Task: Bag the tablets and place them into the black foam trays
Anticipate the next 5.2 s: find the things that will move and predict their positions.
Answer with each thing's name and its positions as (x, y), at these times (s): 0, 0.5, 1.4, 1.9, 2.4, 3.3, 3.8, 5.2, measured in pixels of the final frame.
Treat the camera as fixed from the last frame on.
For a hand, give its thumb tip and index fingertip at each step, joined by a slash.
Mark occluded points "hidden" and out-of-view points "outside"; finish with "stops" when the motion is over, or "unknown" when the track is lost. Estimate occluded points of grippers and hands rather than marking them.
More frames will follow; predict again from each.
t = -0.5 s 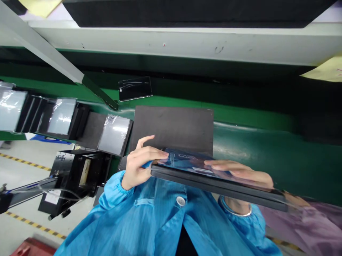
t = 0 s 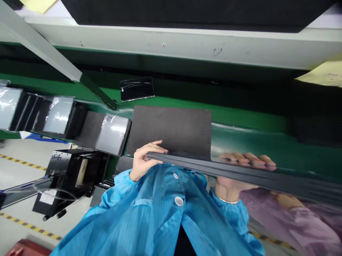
bagged tablet with blue mountain wallpaper: (230, 168) (230, 170) (236, 175) (234, 179) (192, 146) (196, 142) (190, 140) (211, 138)
bagged tablet with dark clock screen: (230, 176) (231, 187) (236, 194) (234, 196) (240, 146) (272, 154) (263, 149) (281, 174)
left hand: (164, 162)/(165, 151) (173, 184)/(171, 165) (175, 200)/(170, 166) (164, 175)/(160, 140) (169, 132)/(170, 117) (170, 144)/(153, 114) (171, 144)/(151, 113) (184, 151)/(163, 103)
right hand: (264, 163)/(261, 166) (233, 158)/(210, 147) (225, 153)/(212, 152) unknown

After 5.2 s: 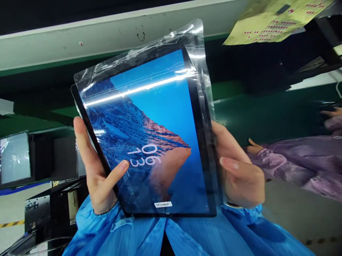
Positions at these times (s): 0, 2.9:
bagged tablet with blue mountain wallpaper: (150, 135) (149, 124)
left hand: (135, 157)/(85, 117) (136, 143)/(122, 133)
right hand: (216, 148)/(196, 119) (196, 108)/(197, 113)

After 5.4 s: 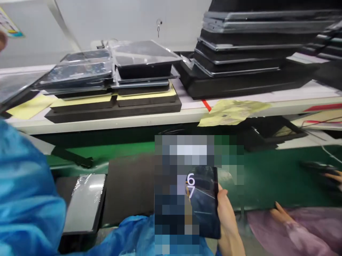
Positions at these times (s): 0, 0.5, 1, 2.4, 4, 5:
bagged tablet with dark clock screen: (192, 199) (158, 189) (162, 183) (239, 188) stops
large black foam tray: (134, 186) (134, 186) (137, 185) (222, 193) stops
bagged tablet with purple wallpaper: hidden hidden hidden (165, 179) (156, 203) (186, 195)
bagged tablet with black screen: (175, 138) (175, 138) (175, 138) (188, 129) hidden hidden
right hand: (217, 185)/(203, 179) (176, 172)/(171, 168) (181, 176)/(182, 175) (188, 129)/(187, 130) (166, 188)/(167, 171) (186, 207)/(201, 192)

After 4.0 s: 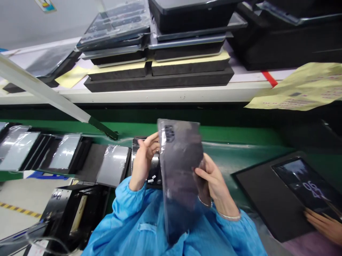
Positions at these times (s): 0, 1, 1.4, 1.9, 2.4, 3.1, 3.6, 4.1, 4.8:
bagged tablet with purple wallpaper: (182, 178) (221, 177) (220, 177) (186, 179) (190, 183) (195, 181) (193, 190) (183, 180) (205, 183)
left hand: (142, 138)/(158, 135) (190, 172)/(194, 177) (192, 172)/(192, 173) (167, 165)/(170, 164) (166, 170)/(169, 167) (174, 170)/(166, 153) (154, 181)/(143, 167) (183, 189)/(178, 188) (169, 177)/(172, 173)
right hand: (193, 167)/(194, 152) (218, 189)/(239, 178) (218, 190)/(241, 180) (225, 193)/(232, 185) (224, 196)/(218, 185) (227, 199)/(234, 197) (232, 209)/(220, 197) (208, 187)/(205, 176) (239, 186)/(221, 178)

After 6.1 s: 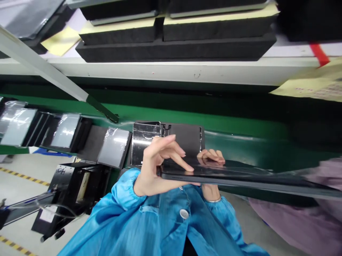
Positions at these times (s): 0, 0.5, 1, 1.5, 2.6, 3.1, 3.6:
bagged tablet with purple wallpaper: (235, 178) (277, 188) (242, 163) (248, 168) (319, 173) (275, 166) (331, 168)
small black foam pad: (186, 140) (186, 140) (186, 140) (186, 140) (186, 140) (183, 147) hidden
left hand: (201, 183)/(173, 135) (182, 139)/(190, 142) (187, 147)/(176, 114) (192, 150)/(180, 115) (221, 161)/(214, 136) (179, 148)/(169, 140) unknown
right hand: (222, 155)/(221, 165) (266, 189)/(259, 193) (285, 208)/(288, 161) (285, 212)/(303, 159) (258, 164)/(266, 150) (280, 161)/(281, 162) (255, 141)/(253, 140)

